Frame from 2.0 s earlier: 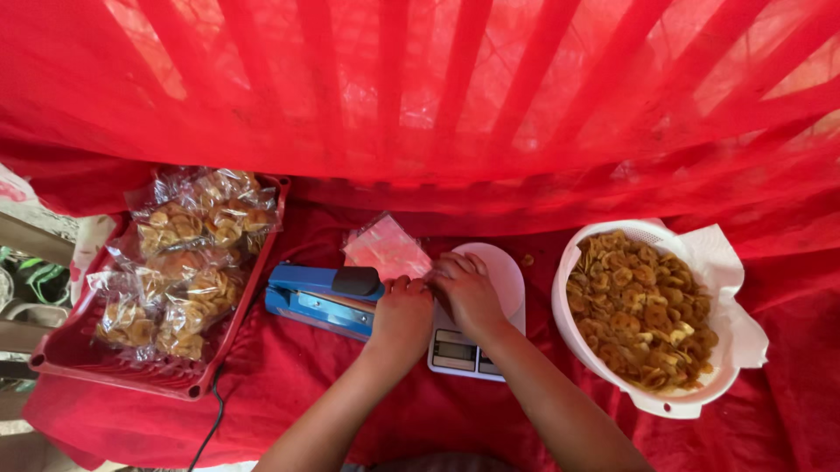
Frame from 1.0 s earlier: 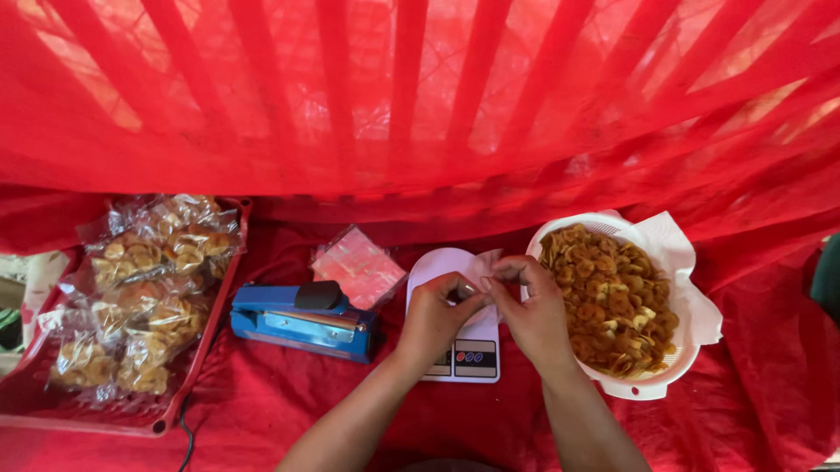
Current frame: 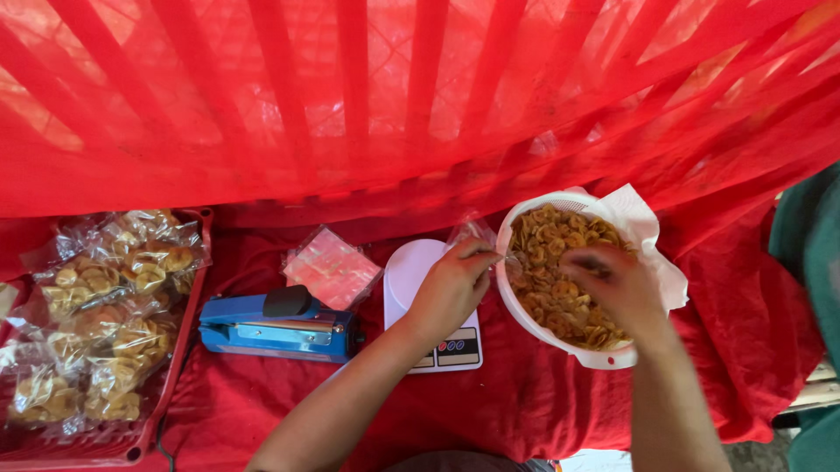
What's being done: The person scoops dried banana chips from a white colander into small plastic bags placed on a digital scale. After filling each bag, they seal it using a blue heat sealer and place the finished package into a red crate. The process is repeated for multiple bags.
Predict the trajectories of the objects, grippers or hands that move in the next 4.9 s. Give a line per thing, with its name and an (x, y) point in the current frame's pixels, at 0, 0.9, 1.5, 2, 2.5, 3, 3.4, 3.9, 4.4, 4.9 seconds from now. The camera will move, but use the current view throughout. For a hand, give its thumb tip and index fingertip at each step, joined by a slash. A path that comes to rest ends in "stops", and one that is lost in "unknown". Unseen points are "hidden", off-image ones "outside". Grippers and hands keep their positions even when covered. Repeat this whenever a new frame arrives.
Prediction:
small clear plastic bag: (478, 246) (511, 263) (519, 264) (517, 264) (512, 256) (517, 261) (513, 256) (518, 258) (519, 256) (505, 249)
left hand: (488, 275)/(499, 258) (503, 278)/(518, 248) (516, 279)/(526, 243) (517, 278)/(521, 243) (499, 268)/(511, 233) (513, 274)/(521, 237) (512, 267)/(519, 234) (515, 268)/(525, 240) (513, 272)/(523, 245) (535, 269)/(548, 246)
right hand: (569, 273)/(571, 261) (519, 267)/(525, 254) (619, 295)/(622, 281) (605, 282)/(594, 264) (602, 267)/(601, 254) (599, 246)/(595, 239) (538, 250)/(540, 235) (591, 267)/(590, 257) (609, 253)/(614, 248) (570, 262)/(553, 242)

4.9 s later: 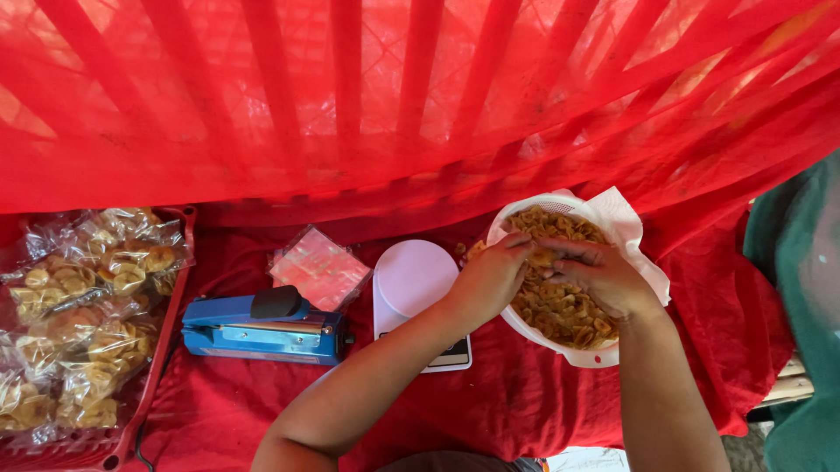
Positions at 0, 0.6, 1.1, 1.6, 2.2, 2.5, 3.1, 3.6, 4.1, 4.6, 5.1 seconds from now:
small clear plastic bag: (496, 249) (514, 230) (506, 232) (512, 250) (458, 253) (462, 249) (456, 237) (461, 240) (462, 245) (465, 241) (475, 245)
left hand: (525, 269)/(538, 247) (524, 279)/(538, 254) (522, 278)/(535, 251) (532, 250)/(539, 236) (467, 260)/(478, 236) (458, 252)/(472, 227) (458, 239)/(466, 227) (463, 243)/(456, 239) (469, 243)/(472, 231) (468, 248)/(469, 219) (477, 259)/(482, 231)
right hand: (558, 262)/(542, 242) (565, 264)/(549, 240) (556, 258)/(541, 238) (559, 252)/(554, 243) (485, 246)/(480, 235) (481, 224)/(473, 209) (527, 260)/(536, 220) (537, 243)/(543, 237) (547, 228)/(546, 230) (505, 227)/(521, 232) (534, 239)/(538, 237)

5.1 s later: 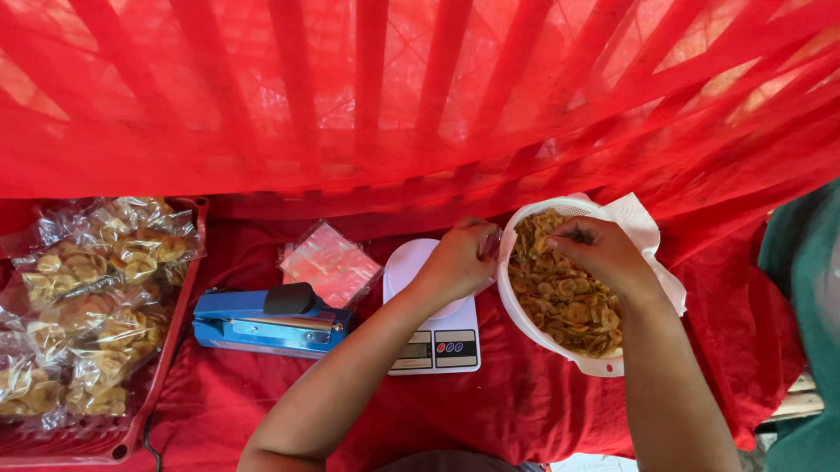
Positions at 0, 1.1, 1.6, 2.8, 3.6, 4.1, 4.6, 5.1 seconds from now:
left hand: (493, 263)/(500, 234) (506, 270)/(506, 252) (500, 272)/(515, 251) (508, 263)/(501, 255) (512, 254)/(501, 251) (498, 263)/(502, 234) (515, 264)/(512, 245) (506, 270)/(514, 241)
right hand: (552, 244)/(555, 242) (569, 232)/(562, 225) (541, 233)/(537, 220) (535, 239)/(534, 233) (514, 242)/(525, 218) (598, 236)/(585, 233) (598, 239)/(585, 221) (604, 256)/(585, 233)

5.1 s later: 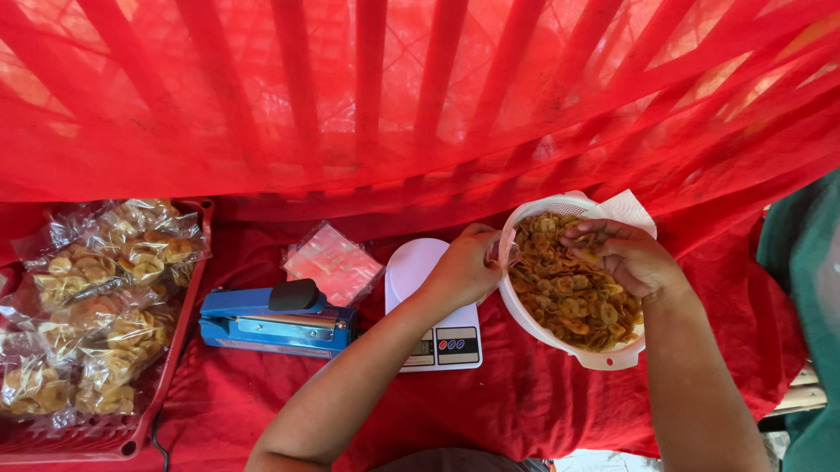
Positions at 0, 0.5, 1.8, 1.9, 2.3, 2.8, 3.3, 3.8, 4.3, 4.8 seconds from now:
small handful of banana chips: hidden hidden hidden hidden hidden hidden hidden (586, 227) (593, 238) (598, 244)
left hand: (506, 265)/(512, 237) (502, 271)/(509, 241) (492, 258)/(498, 227) (497, 260)/(497, 233) (505, 262)/(496, 247) (496, 258)/(497, 226) (504, 252)/(494, 226) (495, 260)/(498, 227) stops
right hand: (602, 251)/(582, 229) (570, 242)/(563, 237) (554, 194)/(550, 188) (551, 227)/(551, 218) (560, 214)/(561, 210) (580, 201)/(581, 194) (589, 222)/(583, 219) (599, 220)/(588, 219) (607, 229)/(595, 228) (610, 225)/(595, 238)

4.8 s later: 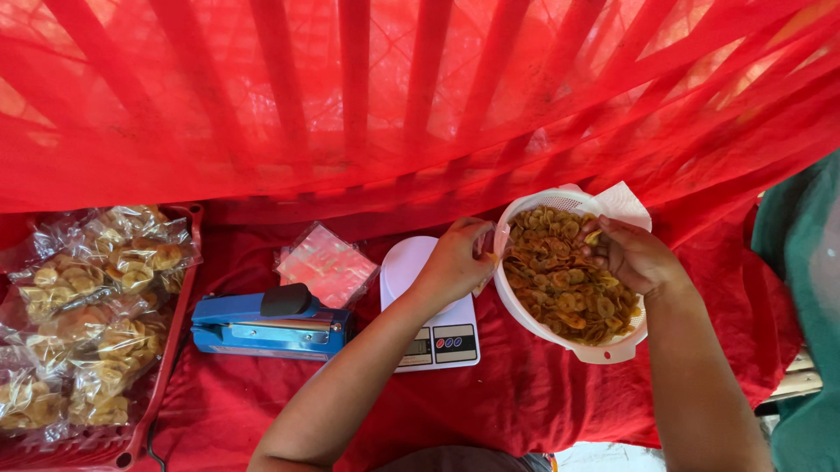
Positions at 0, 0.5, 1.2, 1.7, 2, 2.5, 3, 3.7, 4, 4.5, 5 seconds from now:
small handful of banana chips: (593, 237) (596, 243) (584, 240) (535, 235) (540, 234) hidden hidden hidden hidden hidden hidden
left hand: (492, 258)/(495, 224) (492, 259)/(494, 223) (492, 258)/(495, 227) (491, 259)/(494, 225) (487, 259)/(494, 231) (510, 253)/(503, 225) (495, 252)/(495, 228) (482, 253)/(481, 221) (485, 256)/(485, 222) (496, 256)/(488, 225) (498, 256)/(499, 229)
right hand: (605, 218)/(589, 231) (608, 235)/(595, 234) (592, 233)/(577, 230) (534, 221)/(512, 209) (549, 240)/(532, 213) (514, 251)/(504, 221) (557, 236)/(569, 222) (615, 257)/(611, 245) (616, 261)/(611, 248) (588, 264)/(586, 257) (514, 244)/(513, 224)

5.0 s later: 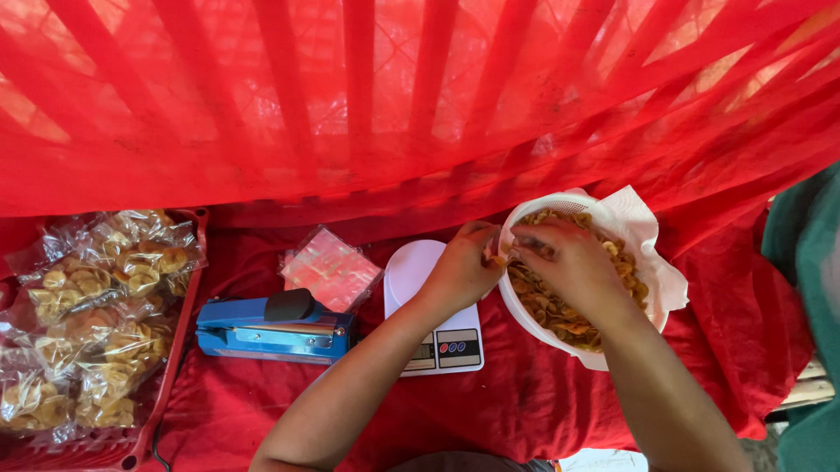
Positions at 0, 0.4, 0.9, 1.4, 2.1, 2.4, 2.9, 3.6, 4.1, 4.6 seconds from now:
small clear plastic bag: (495, 253) (483, 246) (495, 252) (505, 267) (508, 266) (481, 250) (477, 247) (484, 257) stops
large banana chip: hidden hidden (588, 262) (525, 258) (520, 258) hidden hidden hidden hidden hidden
left hand: (501, 262)/(502, 235) (488, 259)/(488, 223) (502, 262)/(506, 233) (508, 275)/(518, 241) (508, 276)/(517, 236) (491, 259)/(491, 222) (484, 257)/(484, 224) (494, 271)/(494, 239) (503, 266)/(501, 232) (493, 270)/(494, 238)
right hand: (517, 251)/(516, 230) (586, 294)/(586, 275) (604, 267)/(594, 256) (541, 261)/(527, 251) (528, 252)/(523, 240) (540, 236)/(537, 225) (586, 267)/(580, 258) (544, 236)/(544, 227) (581, 264)/(576, 254) (565, 241)/(562, 230)

